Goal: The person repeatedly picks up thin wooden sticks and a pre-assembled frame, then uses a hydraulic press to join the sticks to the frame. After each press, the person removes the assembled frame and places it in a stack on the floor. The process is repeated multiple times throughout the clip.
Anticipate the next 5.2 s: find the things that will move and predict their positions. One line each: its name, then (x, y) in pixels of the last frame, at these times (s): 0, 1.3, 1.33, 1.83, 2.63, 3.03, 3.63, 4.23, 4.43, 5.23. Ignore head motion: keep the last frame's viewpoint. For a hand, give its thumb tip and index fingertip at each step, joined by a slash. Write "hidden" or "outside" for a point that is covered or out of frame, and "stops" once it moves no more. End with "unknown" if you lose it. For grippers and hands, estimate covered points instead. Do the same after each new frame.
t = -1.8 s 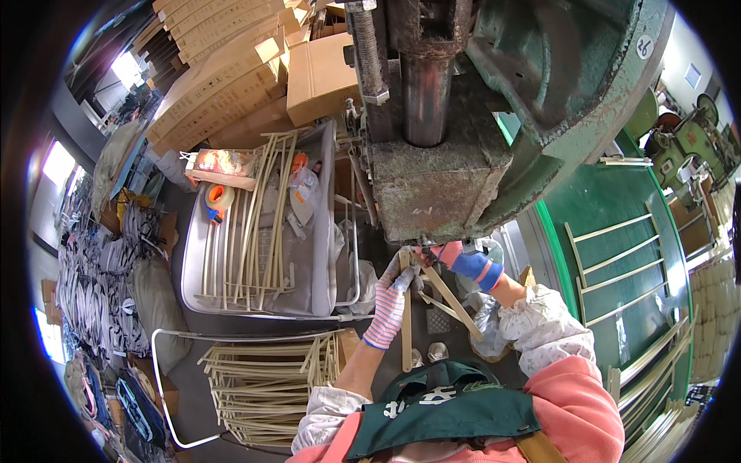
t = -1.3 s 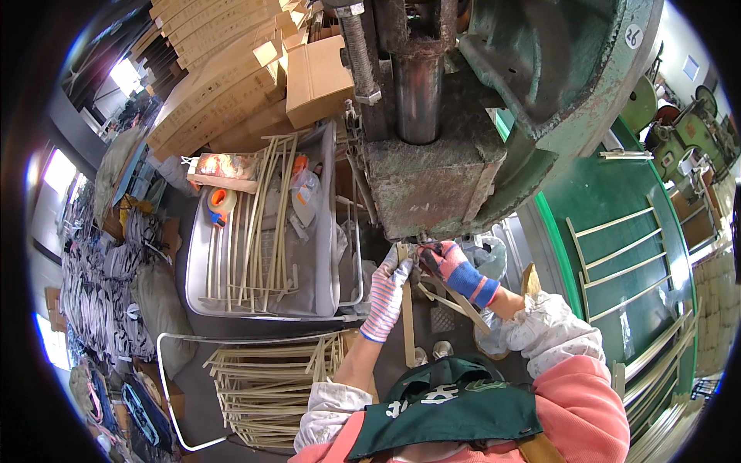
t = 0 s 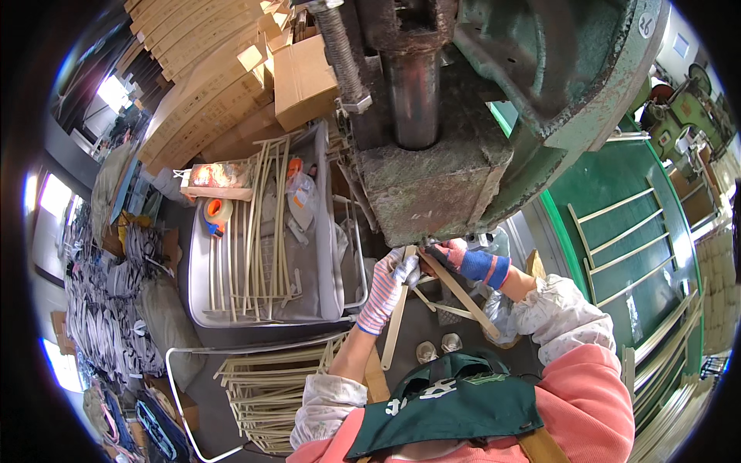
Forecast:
cream two-rod frame section: (397, 310) (388, 307) (390, 308) (387, 283) (392, 284) (387, 346) (476, 458) (348, 440) (308, 432) (318, 435)
cream two-rod frame section: (456, 295) (451, 298) (453, 298) (454, 270) (458, 271) (474, 335) (479, 439) (368, 460) (323, 451) (322, 442)
left hand: (413, 257)/(419, 253) (415, 263)/(414, 249) (414, 270)/(407, 250) (377, 297)/(376, 309) (379, 304)/(373, 307) (360, 371)/(343, 355) (491, 453)/(457, 457) (368, 433)/(357, 437) (323, 427)/(319, 428) (313, 446)/(312, 454)
right hand: (421, 246)/(419, 258) (433, 285)/(434, 249) (438, 292)/(437, 256) (473, 267)/(470, 261) (480, 272)/(477, 264) (503, 344)/(506, 323) (574, 417)/(591, 368) (468, 424)/(463, 420) (399, 428)/(399, 427) (372, 435)/(379, 431)

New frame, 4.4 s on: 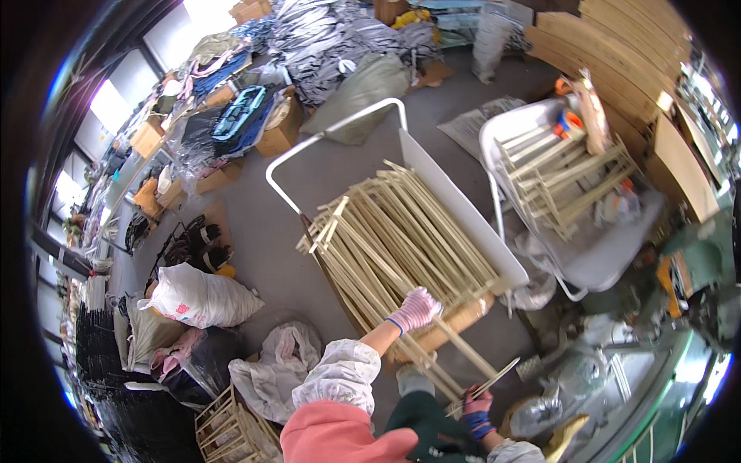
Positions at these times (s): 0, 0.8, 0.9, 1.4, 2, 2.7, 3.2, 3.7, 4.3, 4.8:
cream two-rod frame section: (417, 299) (357, 294) (354, 300) (354, 304) hidden hidden hidden hidden hidden hidden
cream two-rod frame section: (391, 323) (350, 302) (348, 306) (348, 309) hidden hidden hidden hidden hidden hidden
cream two-rod frame section: outside outside outside outside outside (642, 462) outside hidden hidden (653, 420)
cream two-rod frame section: outside outside outside outside outside outside outside hidden hidden (634, 411)
left hand: (436, 315)/(431, 311) (354, 297)/(339, 298) (341, 293)/(334, 304) (334, 308)/(341, 309) (430, 292)/(423, 280) (562, 418)/(564, 413) (550, 428)/(548, 422) (560, 428)/(560, 424) unknown
right hand: (468, 391)/(471, 390) (393, 354)/(398, 358) (393, 355)/(398, 359) (393, 369)/(398, 368) (475, 377)/(474, 375) (626, 437)/(629, 436) (608, 462)/(609, 462) (658, 458)/(656, 458) unknown

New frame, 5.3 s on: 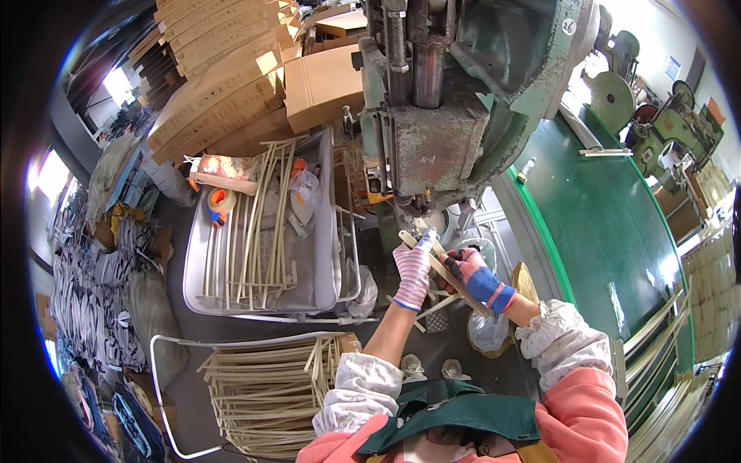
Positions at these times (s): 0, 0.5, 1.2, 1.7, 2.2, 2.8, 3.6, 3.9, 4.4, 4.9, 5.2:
cream two-rod frame section: (454, 275) (448, 271) (448, 269) (444, 267) (442, 269) (442, 269) (442, 262) (444, 262) (448, 257) (451, 262) (450, 255)
cream two-rod frame section: (440, 278) (437, 270) (445, 275) (411, 285) (260, 373) (435, 334) (411, 282) (405, 274) (399, 266) (394, 270) (391, 268)
left hand: (431, 231)/(430, 240) (425, 238)/(424, 242) (418, 247)/(421, 249) (361, 281)/(352, 271) (134, 424)/(142, 414) (357, 397)/(344, 399) (410, 246)/(415, 259) (415, 241)/(418, 254) (413, 239)/(415, 255) (411, 242)/(414, 253) (393, 273)/(395, 278)
right hand: (441, 257)/(438, 268) (424, 223)/(425, 219) (427, 231)/(425, 226) (416, 222)/(412, 223) (412, 343)/(411, 335) (508, 273)/(490, 277) (447, 264)/(433, 243) (445, 261)/(433, 242) (450, 255)/(431, 218) (452, 256)/(424, 225) (452, 258)/(427, 228)

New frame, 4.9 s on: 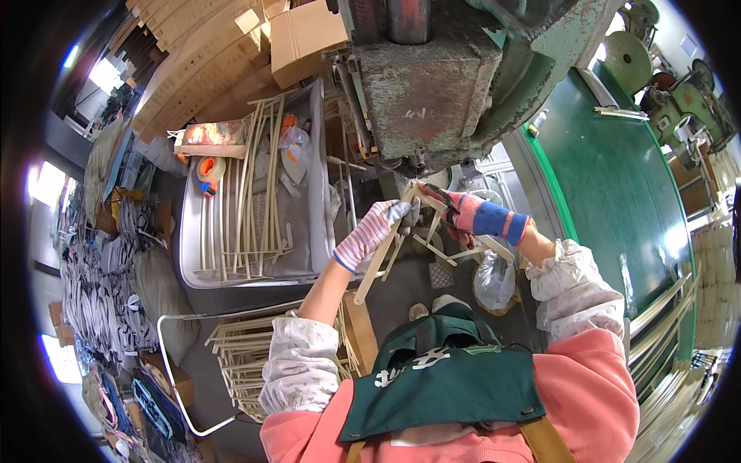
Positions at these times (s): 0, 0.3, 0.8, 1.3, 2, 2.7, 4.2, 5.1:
cream two-rod frame section: (454, 226) (453, 218) (448, 219) (444, 221) (395, 264) (470, 274) (451, 235) (456, 241)
cream two-rod frame section: (383, 245) (386, 240) (383, 224) (383, 221) (367, 315) (422, 361) (415, 266) (414, 255)
left hand: (408, 204)/(411, 216) (388, 240)/(392, 245) (376, 229)/(374, 243) (372, 235)/(369, 243) (178, 336)/(193, 340) (457, 338)/(456, 330) (406, 223)/(412, 228) (409, 208)/(410, 200)
right hand: (455, 219)/(423, 184) (455, 222)/(426, 187) (461, 219)/(460, 225) (459, 228)/(458, 234) (522, 217)/(510, 211) (492, 271)/(490, 264) (431, 188)/(431, 189) (419, 202)/(416, 206)

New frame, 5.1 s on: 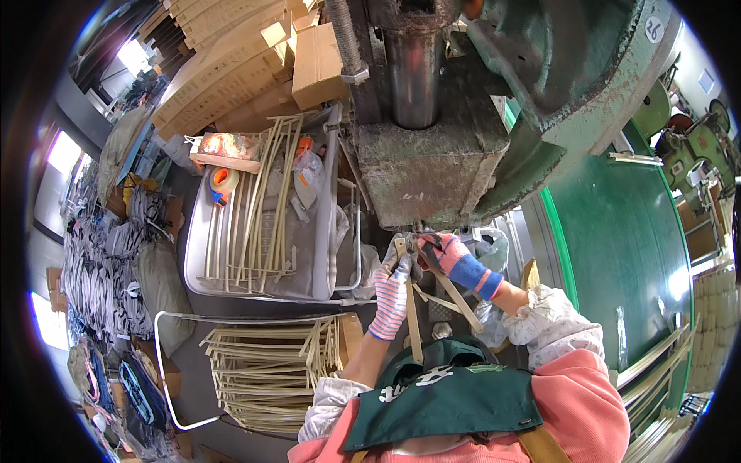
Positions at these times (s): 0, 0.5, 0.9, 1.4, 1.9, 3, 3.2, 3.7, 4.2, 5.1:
cream two-rod frame section: (452, 292) (454, 280) (450, 283) (448, 291) (442, 275) (451, 260) (445, 302) (467, 366) outside (289, 401)
cream two-rod frame section: (409, 301) (400, 296) (390, 295) (385, 290) (397, 281) (384, 264) (377, 293) (375, 341) (438, 415) (288, 372)
left hand: (409, 256)/(411, 247) (410, 244)/(415, 240) (410, 246)/(416, 245) (414, 249)/(420, 247) (406, 288)/(401, 276) (368, 295)/(372, 300) (358, 330)/(339, 321) (354, 402)/(337, 390) outside (286, 376)/(282, 372)
right hand: (421, 247)/(418, 250) (420, 236)/(417, 247) (422, 236)/(417, 246) (419, 250)/(418, 254) (437, 262)/(435, 245) (471, 262)/(471, 264) (476, 310)/(479, 302) (492, 353)/(499, 339) (555, 419)/(553, 373) (359, 389)/(360, 390)

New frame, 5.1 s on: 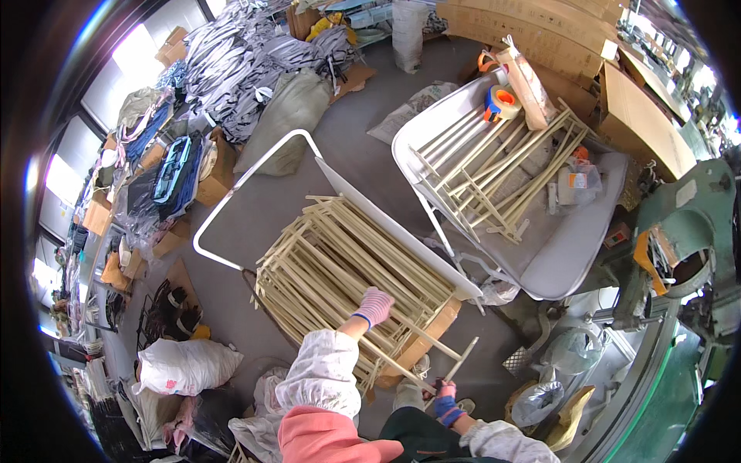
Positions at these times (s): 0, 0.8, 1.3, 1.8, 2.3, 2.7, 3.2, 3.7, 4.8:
cream two-rod frame section: (353, 332) (357, 268) (334, 287) (357, 289) hidden hidden hidden hidden hidden
cream two-rod frame section: (376, 304) (368, 254) (347, 277) (371, 275) hidden hidden hidden hidden hidden
left hand: (386, 312)/(385, 305) (383, 259)/(375, 244) (356, 298)/(355, 299) (353, 309)/(346, 319) (458, 343)/(453, 331) (575, 442)/(585, 431) outside outside outside
right hand: (438, 379)/(435, 381) (429, 311)/(421, 313) (410, 345)/(412, 344) (410, 354)/(411, 357) outside outside outside outside outside

